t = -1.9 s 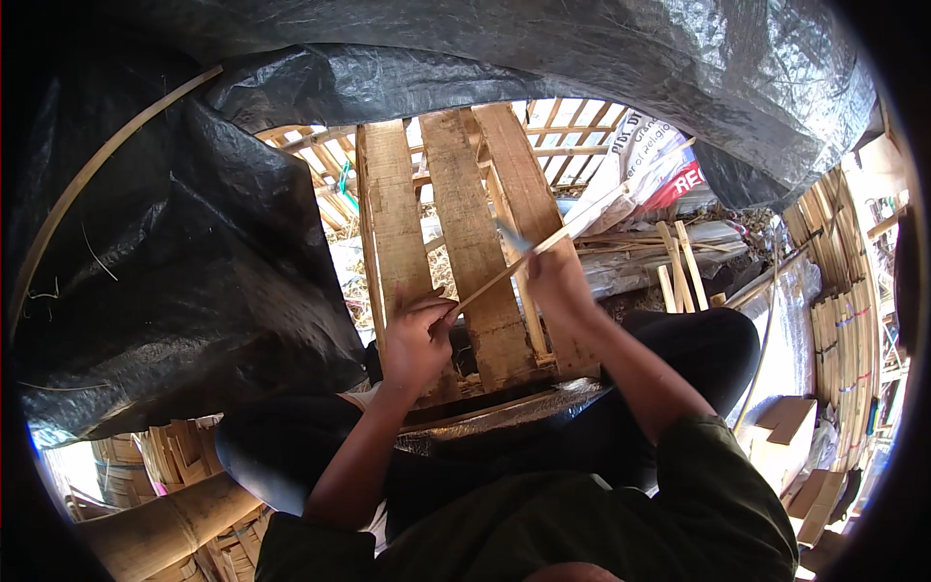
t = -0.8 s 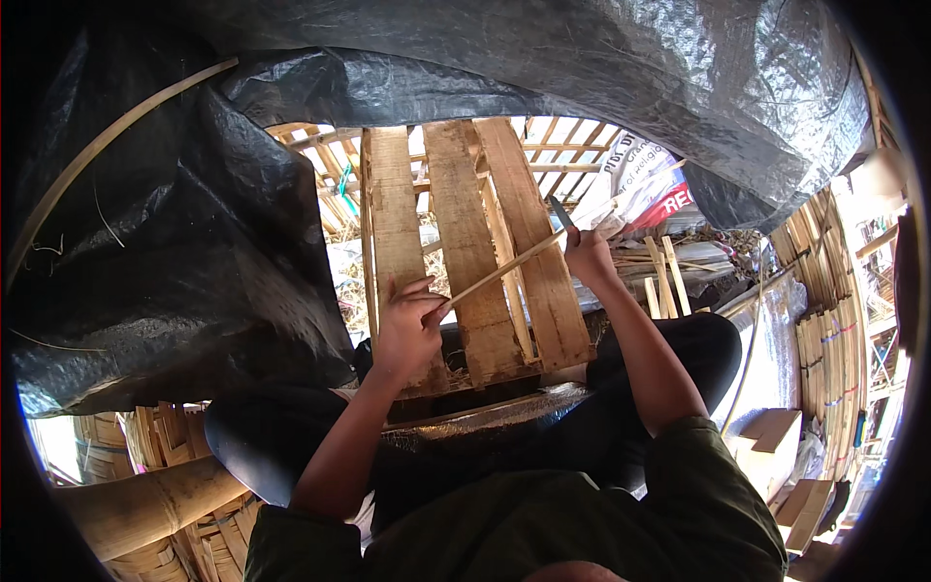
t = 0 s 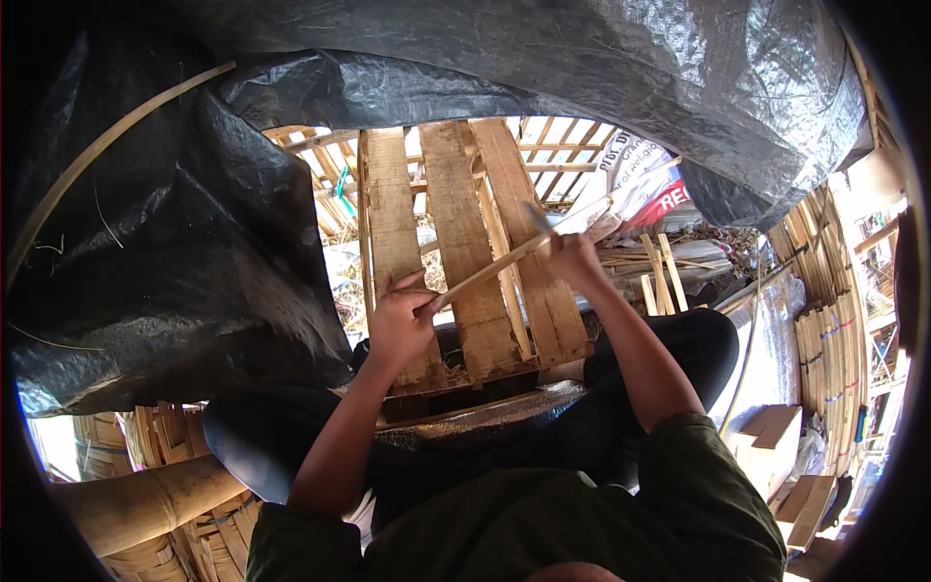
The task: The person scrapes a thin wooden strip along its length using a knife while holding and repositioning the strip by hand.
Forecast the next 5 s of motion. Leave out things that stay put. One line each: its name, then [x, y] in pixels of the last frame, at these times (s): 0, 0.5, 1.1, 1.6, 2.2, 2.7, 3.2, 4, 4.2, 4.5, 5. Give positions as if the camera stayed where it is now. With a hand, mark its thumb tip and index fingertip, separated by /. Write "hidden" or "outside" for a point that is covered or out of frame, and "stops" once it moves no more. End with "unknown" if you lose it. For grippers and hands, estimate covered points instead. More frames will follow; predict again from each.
thin wooden strip: [543, 239] [537, 240] [542, 238] [527, 250] [532, 244] [538, 239] stops
knife with pink handle: [550, 233] [523, 249] [563, 203] [563, 205] [555, 215] [571, 218] [563, 224] [564, 224] [562, 223] [570, 219] [563, 225]
right hand: [555, 229]/[564, 246] [539, 238]/[547, 256] [563, 213]/[558, 222] [574, 193]/[558, 212] [554, 224]/[557, 232] [572, 213]/[581, 235] [561, 224]/[567, 249] [566, 218]/[575, 240] [565, 218]/[574, 241] [568, 216]/[574, 244] [558, 220]/[568, 246]

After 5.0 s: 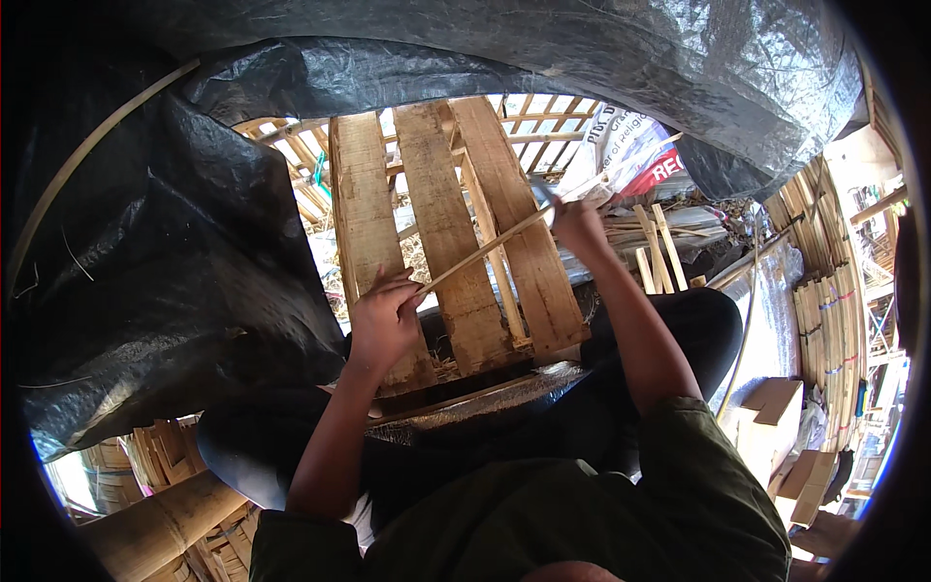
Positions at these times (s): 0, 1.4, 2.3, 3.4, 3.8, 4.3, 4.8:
knife with pink handle: [554, 202] [556, 206] [537, 215] [449, 284] [557, 209] [497, 237] [466, 254]
right hand: [549, 196]/[560, 223] [556, 202]/[559, 222] [529, 223]/[537, 246] [472, 268]/[487, 277] [560, 212]/[563, 222] [504, 246]/[520, 247] [477, 264]/[487, 263]

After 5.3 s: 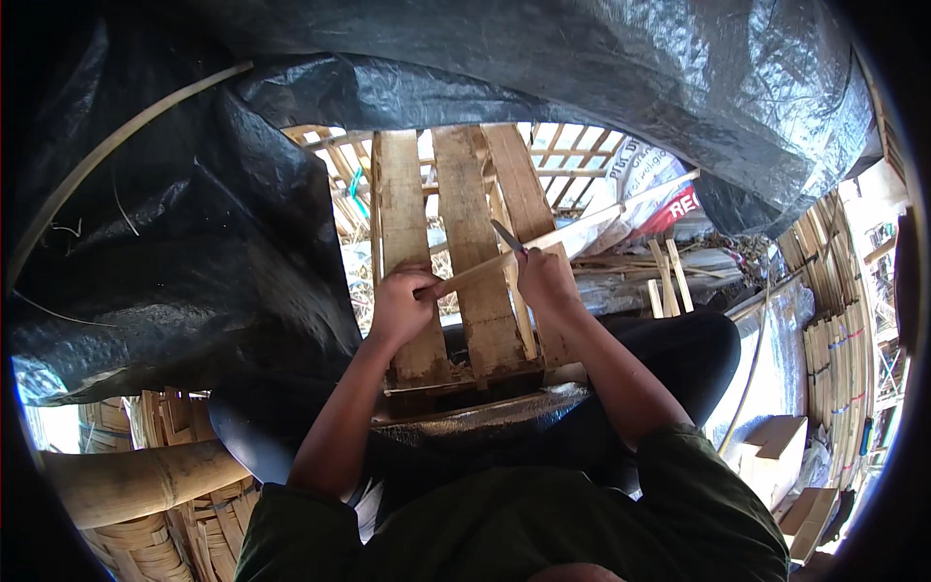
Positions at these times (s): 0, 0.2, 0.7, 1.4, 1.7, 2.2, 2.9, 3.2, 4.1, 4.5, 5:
thin wooden strip: [553, 237] [549, 238] [520, 250] [485, 252] [448, 257] [449, 255] [408, 273] [391, 270] [414, 269] [426, 265] [432, 272]
knife with pink handle: [518, 250] [519, 247] [518, 232] [558, 191] [558, 220] [572, 229] [516, 241] [538, 223] [522, 223] [538, 199] [545, 217]
left hand: [439, 286]/[437, 282] [437, 287]/[440, 278] [426, 279]/[430, 271] [357, 282]/[350, 269] [320, 278]/[310, 270] [319, 273]/[319, 266] [383, 284]/[379, 278] [355, 285]/[351, 280] [405, 276]/[409, 265] [414, 276]/[418, 267] [425, 285]/[426, 271]
right hand: [520, 251]/[530, 266] [521, 250]/[529, 264] [524, 231]/[536, 246] [574, 218]/[573, 207] [575, 254]/[575, 230] [579, 246]/[587, 234] [533, 237]/[533, 233] [557, 227]/[551, 223] [539, 225]/[535, 218] [542, 212]/[550, 206] [557, 222]/[559, 219]

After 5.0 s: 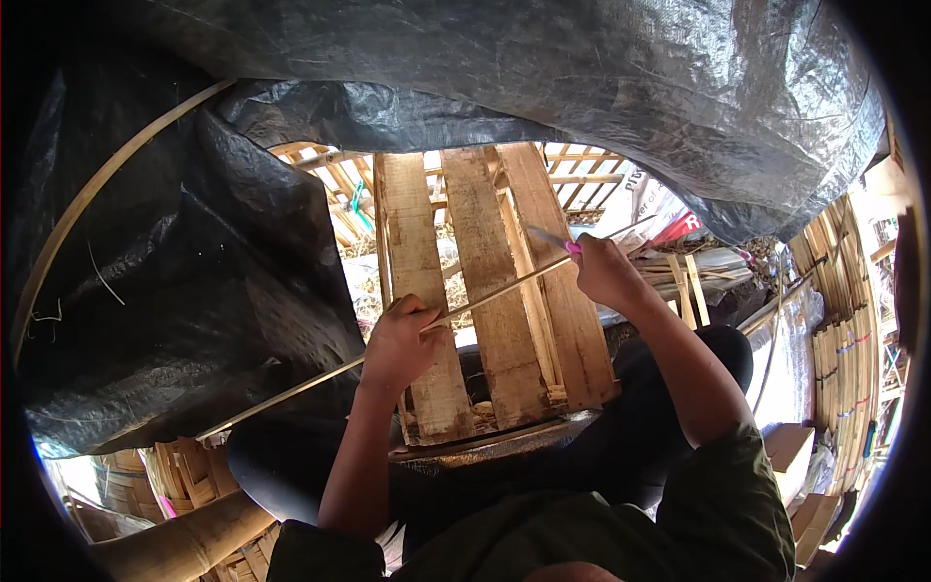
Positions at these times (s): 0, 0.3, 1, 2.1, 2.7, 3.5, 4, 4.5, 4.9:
thin wooden strip: [448, 316] [453, 310] [459, 306] [461, 299] [462, 297] [464, 297] [456, 299] [456, 301] [465, 297]
knife with pink handle: [567, 247] [585, 246] [595, 243] [608, 231] [611, 228] [614, 226] [607, 228] [588, 235] [617, 229]
left hand: [441, 331]/[442, 315] [450, 326]/[444, 310] [451, 323]/[452, 305] [459, 313]/[455, 302] [465, 305]/[452, 298] [475, 306]/[460, 297] [469, 307]/[443, 302] [459, 308]/[456, 298] [462, 309]/[458, 298]
right hand: [580, 254]/[581, 249] [588, 244]/[593, 256] [595, 239]/[598, 259] [609, 230]/[610, 245] [608, 227]/[609, 244] [604, 226]/[615, 234] [607, 225]/[608, 243] [594, 230]/[596, 249] [601, 228]/[604, 246]

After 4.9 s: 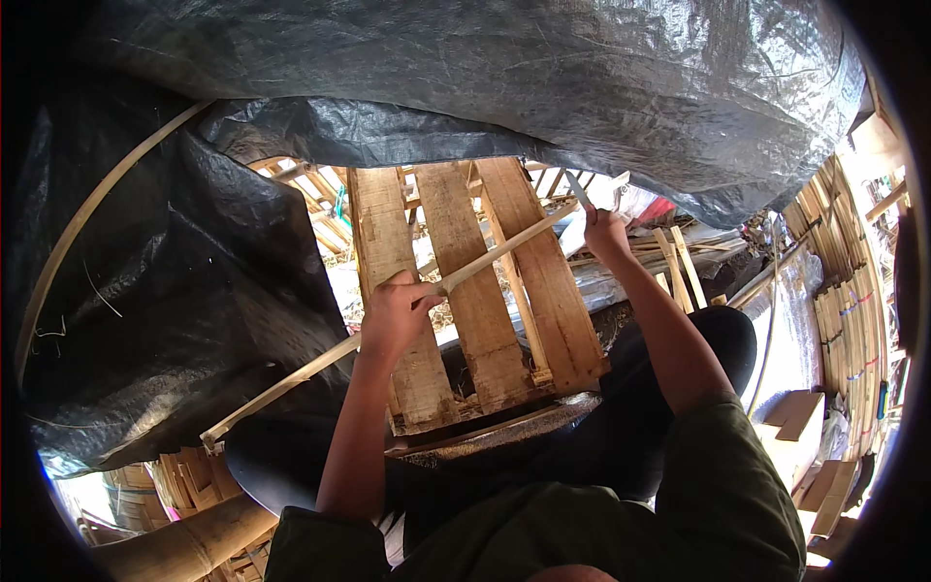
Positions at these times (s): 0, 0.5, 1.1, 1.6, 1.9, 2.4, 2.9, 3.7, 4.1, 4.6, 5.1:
knife with pink handle: [589, 208] [582, 214] [574, 215] [601, 206] [569, 215] [577, 207] [582, 206] [539, 222] [570, 215] [587, 221] [532, 238]
right hand: [573, 209]/[578, 226] [579, 211]/[586, 227] [579, 214]/[581, 234] [584, 209]/[591, 220] [570, 213]/[574, 235] [565, 217]/[568, 226] [581, 209]/[589, 222] [555, 223]/[564, 230] [566, 219]/[573, 234] [564, 221]/[576, 235] [542, 237]/[559, 251]

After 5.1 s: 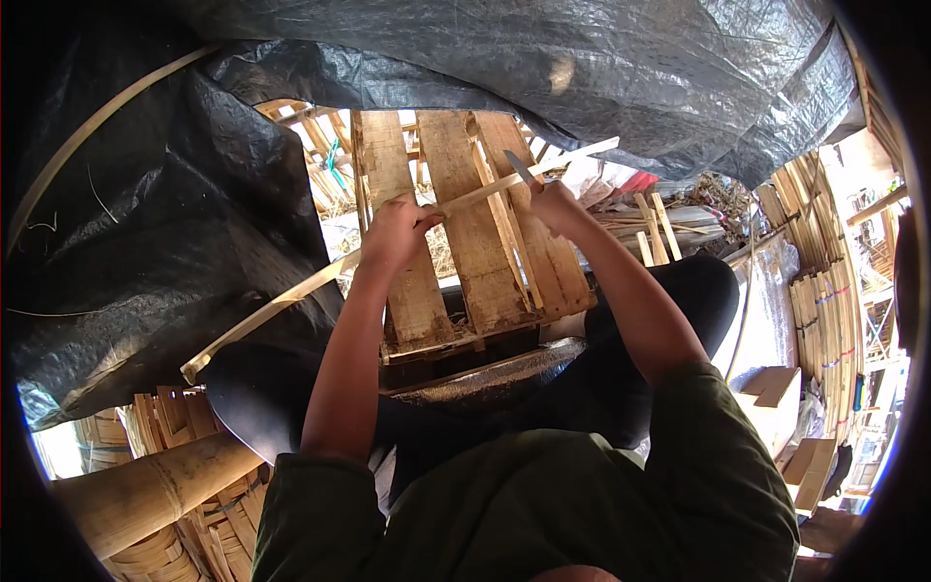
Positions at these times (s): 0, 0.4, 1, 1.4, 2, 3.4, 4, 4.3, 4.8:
knife with pink handle: [531, 182] [541, 182] [529, 187] [481, 203] [462, 211] [539, 181] [501, 189] [513, 184] [484, 188]
right hand: [541, 180]/[555, 197] [538, 185]/[550, 192] [523, 199]/[522, 208] [487, 207]/[503, 209] [470, 212]/[487, 222] [519, 193]/[525, 210] [507, 187]/[517, 205] [503, 190]/[512, 210] [473, 200]/[484, 218]

